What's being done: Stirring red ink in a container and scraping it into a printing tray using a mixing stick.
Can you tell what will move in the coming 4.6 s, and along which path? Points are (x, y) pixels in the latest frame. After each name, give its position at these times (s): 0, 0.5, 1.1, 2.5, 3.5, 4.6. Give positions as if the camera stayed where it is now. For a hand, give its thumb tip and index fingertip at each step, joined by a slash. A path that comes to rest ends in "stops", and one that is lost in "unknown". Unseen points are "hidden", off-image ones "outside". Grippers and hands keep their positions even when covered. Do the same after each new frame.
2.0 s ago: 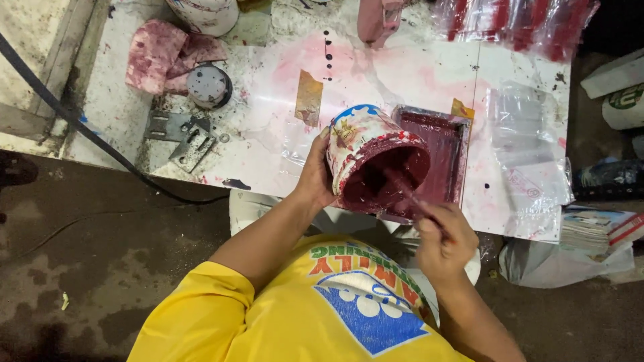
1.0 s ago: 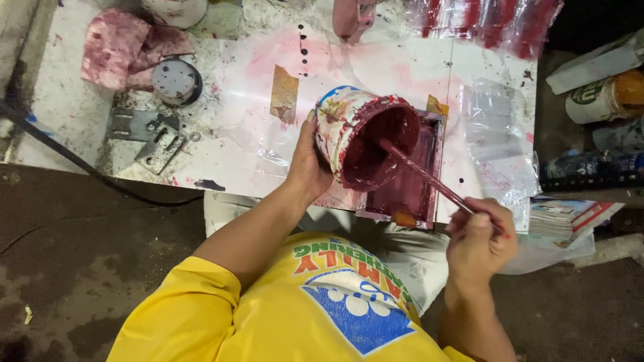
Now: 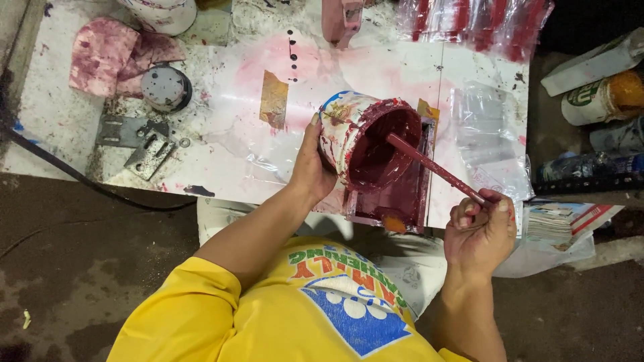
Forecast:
white tub of red ink: (370, 140) (374, 145) (374, 146) (346, 134) (337, 136) (339, 138)
red-stained mixing stick: (440, 172) (434, 184) (416, 184) (468, 164) (430, 166) (434, 163)
left hand: (317, 114)/(342, 116) (321, 118)/(345, 119) (320, 121)/(344, 121) (298, 116)/(321, 114) (284, 119)/(309, 117) (286, 119)/(311, 119)
right hand: (504, 202)/(486, 193) (485, 205)/(474, 201) (452, 197)/(442, 196) (522, 195)/(510, 195) (461, 177)/(455, 177) (461, 175)/(453, 175)

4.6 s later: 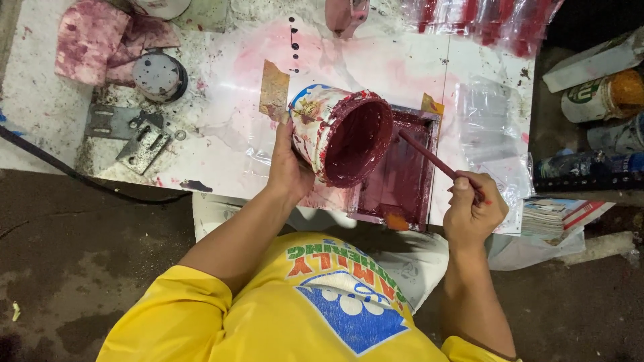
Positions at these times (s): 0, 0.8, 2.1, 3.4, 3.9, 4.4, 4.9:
white tub of red ink: (341, 135) (341, 135) (343, 135) (353, 132) (347, 129) (388, 105) (424, 59)
red-stained mixing stick: (438, 163) (438, 162) (438, 165) (437, 185) (376, 178) (452, 39) (452, 39)
left hand: (287, 115)/(312, 114) (286, 116)/(312, 115) (288, 116)/(313, 113) (296, 112)/(320, 109) (288, 111)/(320, 106) (322, 88)/(330, 85) (376, 74)/(378, 57)
right hand: (466, 175)/(457, 175) (464, 176)/(457, 176) (467, 182)/(460, 181) (474, 219)/(470, 210) (406, 178)/(417, 150) (373, 150)/(371, 166) (424, 114)/(430, 90)

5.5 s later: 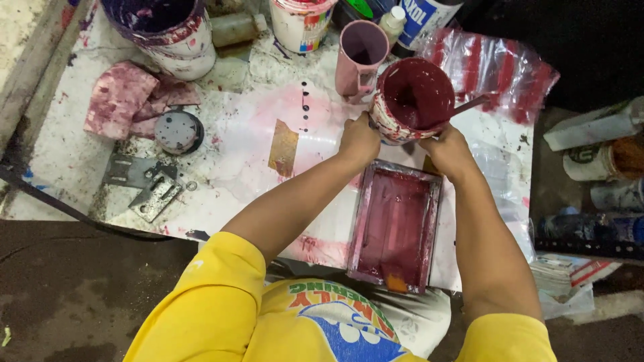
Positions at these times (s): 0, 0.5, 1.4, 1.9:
white tub of red ink: (412, 101) (407, 100) (378, 83) (362, 63)
pink plastic mug: (360, 58) (361, 57) (293, 54) (283, 50)
left hand: (377, 133)/(370, 121) (354, 87)/(351, 87) (286, 79)/(293, 84) (276, 80)/(285, 88)
right hand: (417, 140)/(420, 124) (417, 141)/(420, 127) (385, 126)/(389, 114) (369, 109)/(377, 100)

